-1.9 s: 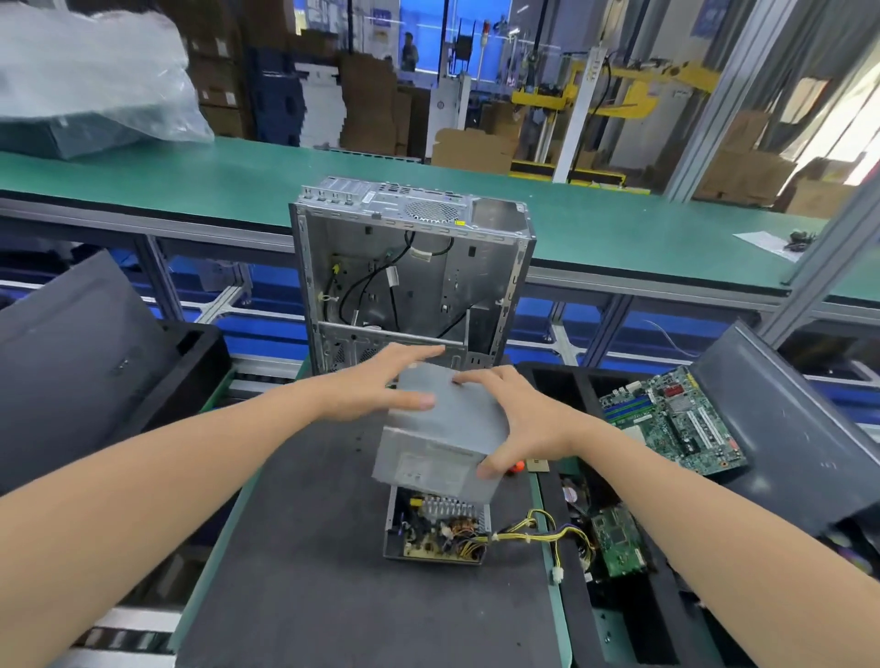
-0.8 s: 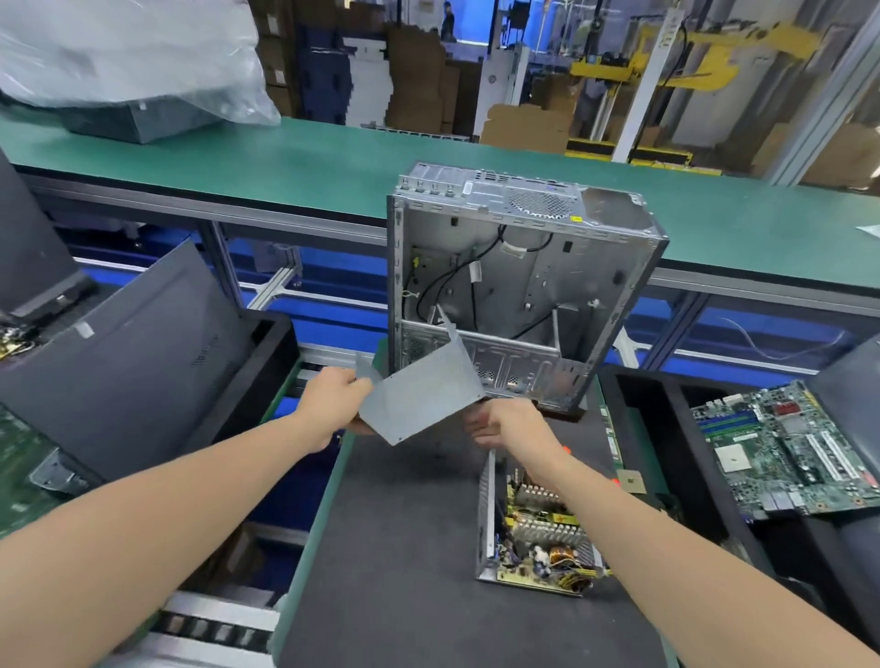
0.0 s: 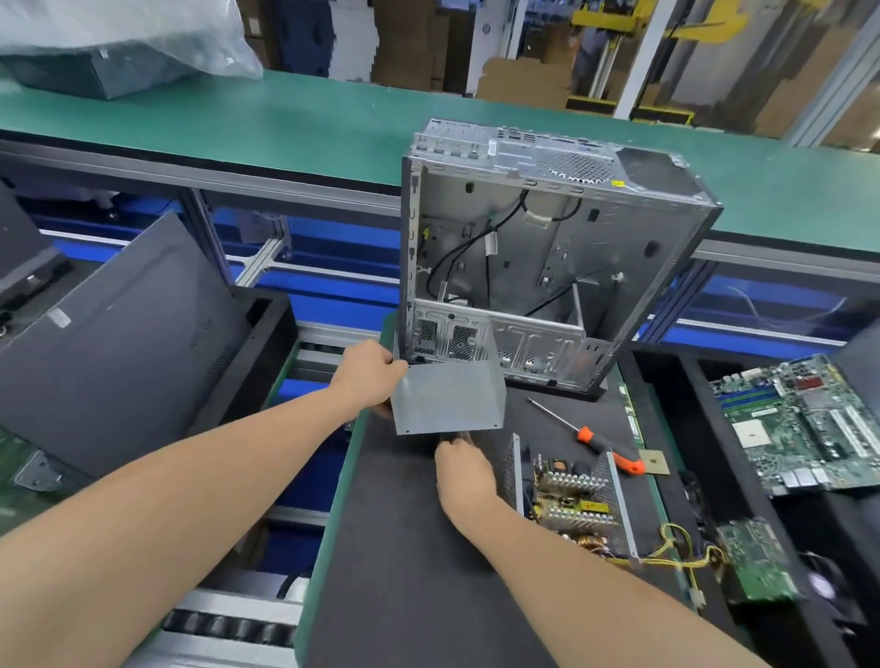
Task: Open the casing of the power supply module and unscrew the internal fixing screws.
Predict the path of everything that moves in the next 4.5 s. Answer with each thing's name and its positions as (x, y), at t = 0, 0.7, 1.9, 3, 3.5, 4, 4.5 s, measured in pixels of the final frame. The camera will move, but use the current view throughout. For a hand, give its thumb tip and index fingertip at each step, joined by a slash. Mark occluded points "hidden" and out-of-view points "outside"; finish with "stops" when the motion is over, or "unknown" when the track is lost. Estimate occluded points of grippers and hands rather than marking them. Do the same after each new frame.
gray metal power supply cover: (450, 391) (451, 416) (466, 420) stops
power supply unit with yellow wires: (573, 504) (573, 504) (573, 504) (573, 504) (569, 522) (559, 518) (582, 528)
orange and black screwdriver: (591, 438) (591, 438) (552, 425) (537, 388) (558, 394) (568, 415) (573, 423)
left hand: (393, 367)/(383, 377) (398, 388)/(390, 398) (530, 406)/(541, 401) (529, 450)/(538, 439) (531, 493)/(523, 458) (522, 516)/(512, 442) (553, 527)/(533, 446)
right hand: (462, 477)/(451, 459) (449, 522)/(451, 467) (580, 396)/(580, 407) (599, 404)/(607, 402) (637, 410)/(658, 412) (667, 421)/(680, 426) (678, 438)/(694, 434)

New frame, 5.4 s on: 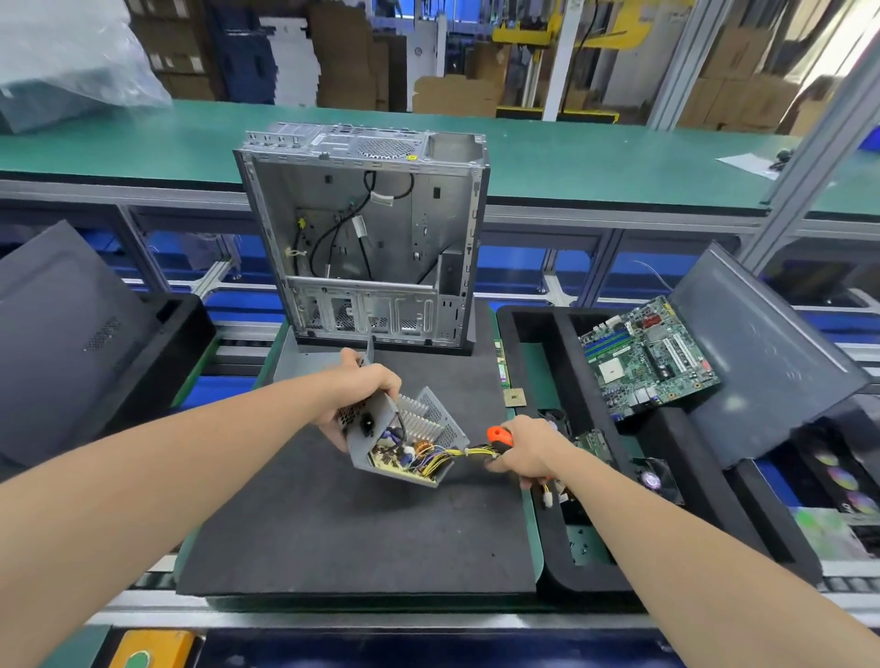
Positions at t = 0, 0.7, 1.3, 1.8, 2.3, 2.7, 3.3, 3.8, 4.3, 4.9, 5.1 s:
power supply unit with yellow wires: (407, 437) (399, 438) (402, 440) (393, 439) (388, 439) (389, 442) (389, 441) (405, 440) stops
orange and black screwdriver: (506, 441) (494, 425) (467, 394) (450, 413) (457, 360) (412, 296) (357, 313) (377, 309) (389, 319) (382, 321) (381, 321)
left hand: (396, 399)/(372, 381) (399, 403)/(364, 386) (409, 403)/(366, 393) (361, 407)/(355, 405) (341, 406)/(338, 410) (345, 405)/(336, 408) (354, 393)/(359, 398) (376, 382)/(375, 398) stops
right hand: (489, 466)/(507, 458) (502, 434)/(505, 433) (474, 406)/(471, 403) (464, 421)/(456, 421) (455, 377)/(454, 374) (392, 247)/(404, 262) (357, 231)/(349, 278) (375, 225)/(370, 277) (392, 237)/(386, 284) (382, 248)/(376, 290) (380, 249)/(374, 291)

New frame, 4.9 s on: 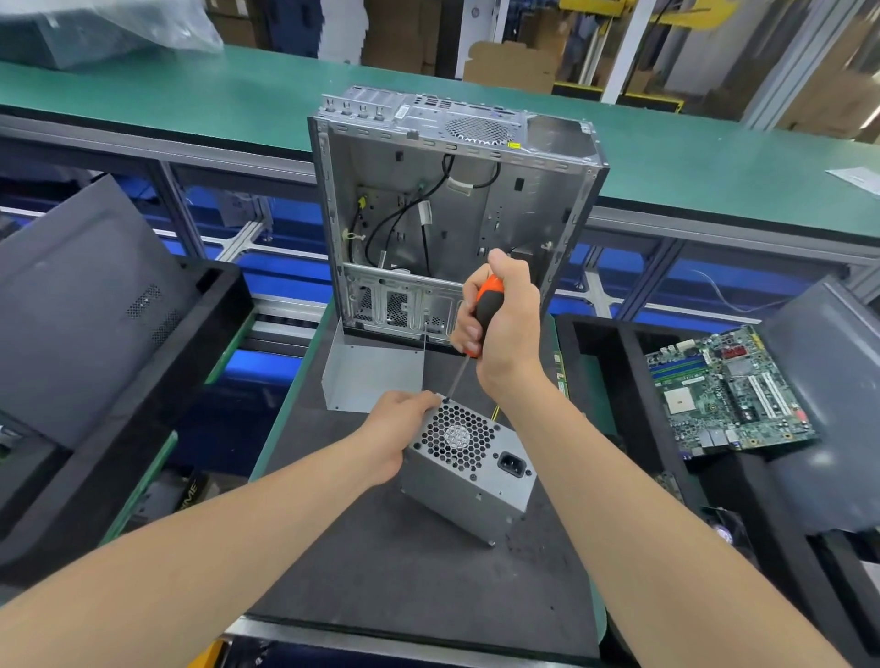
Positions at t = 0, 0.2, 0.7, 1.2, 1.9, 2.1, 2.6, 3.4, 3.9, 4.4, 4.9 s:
orange and black screwdriver: (473, 347) (473, 347) (459, 343) (453, 347) (456, 338) (452, 347) (460, 347) (458, 342) stops
right hand: (484, 260)/(471, 310) (482, 261)/(468, 311) (464, 258)/(454, 302) (417, 297)/(430, 314) (458, 316)/(450, 311) (474, 328)/(439, 341) (446, 312)/(471, 316) (454, 321)/(452, 325) (431, 309)/(454, 310) (449, 321)/(458, 312) (466, 327)/(448, 318)

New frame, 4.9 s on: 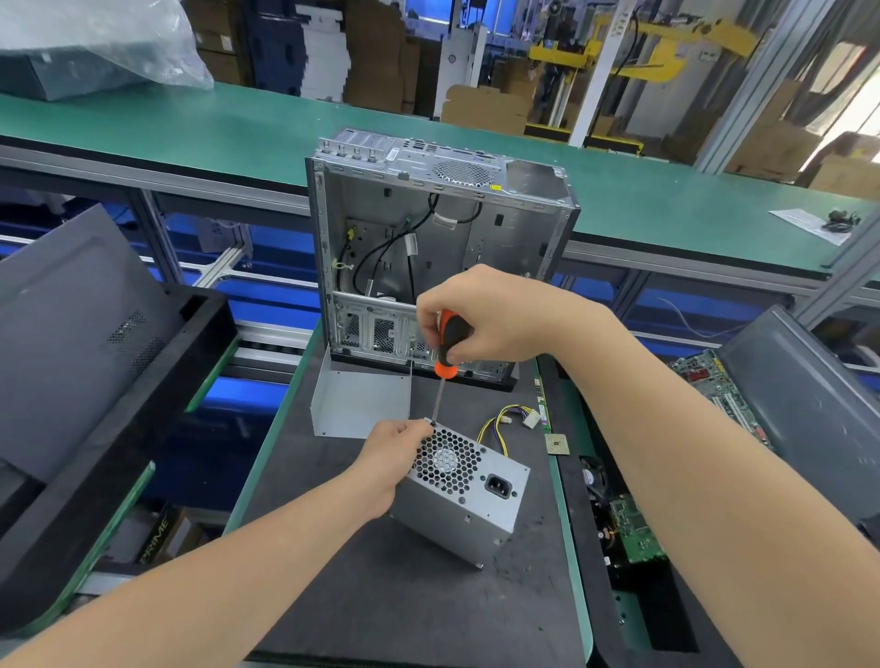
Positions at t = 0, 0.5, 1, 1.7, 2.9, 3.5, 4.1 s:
left hand: (426, 430)/(437, 441) (427, 428)/(439, 440) (428, 430)/(437, 435) (430, 429)/(438, 437) (426, 427)/(441, 416) stops
right hand: (455, 353)/(439, 345) (438, 342)/(432, 336) (424, 330)/(437, 330) (430, 336)/(434, 334) (458, 344)/(446, 329) (453, 349)/(439, 332) (444, 332)/(445, 326)

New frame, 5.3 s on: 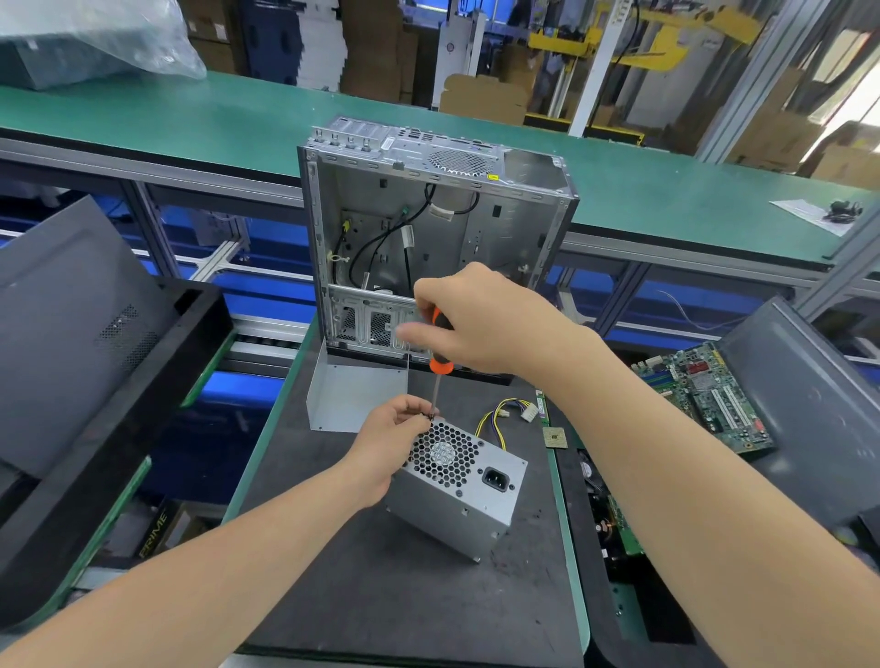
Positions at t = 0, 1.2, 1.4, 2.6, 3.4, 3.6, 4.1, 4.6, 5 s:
orange and black screwdriver: (440, 362) (441, 356) (443, 354) (395, 345) (449, 353) (492, 368) (521, 379) (507, 385) (507, 387)
small screw: hidden hidden (433, 415) (348, 434) hidden hidden hidden hidden hidden
left hand: (423, 426)/(435, 416) (427, 426)/(429, 409) (425, 426)/(432, 412) (351, 439)/(349, 436) (360, 403)/(360, 425) (457, 414)/(471, 410) (446, 444)/(471, 455) (455, 448)/(486, 447) (463, 448)/(480, 442)
right hand: (402, 330)/(435, 322) (444, 338)/(426, 318) (416, 322)/(433, 318) (386, 309)/(390, 305) (445, 315)/(449, 314) (484, 330)/(490, 328) (517, 340)/(522, 340) (506, 346)/(509, 346) (504, 350)/(509, 348)

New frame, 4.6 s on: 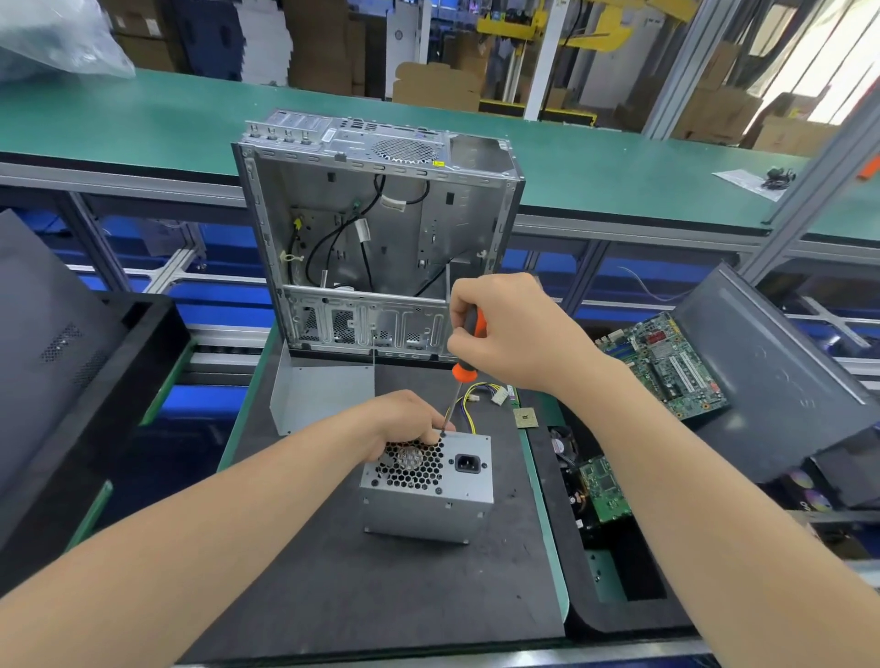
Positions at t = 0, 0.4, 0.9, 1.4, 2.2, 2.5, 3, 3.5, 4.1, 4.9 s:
right hand: (461, 331)/(464, 330) (459, 335)/(464, 333) (459, 330)/(467, 331) (459, 347)/(455, 342) (428, 321)/(486, 329) (465, 352)/(440, 340) (441, 354)/(437, 344) (427, 338)/(469, 339) (420, 332)/(476, 339) (441, 351)/(434, 337)

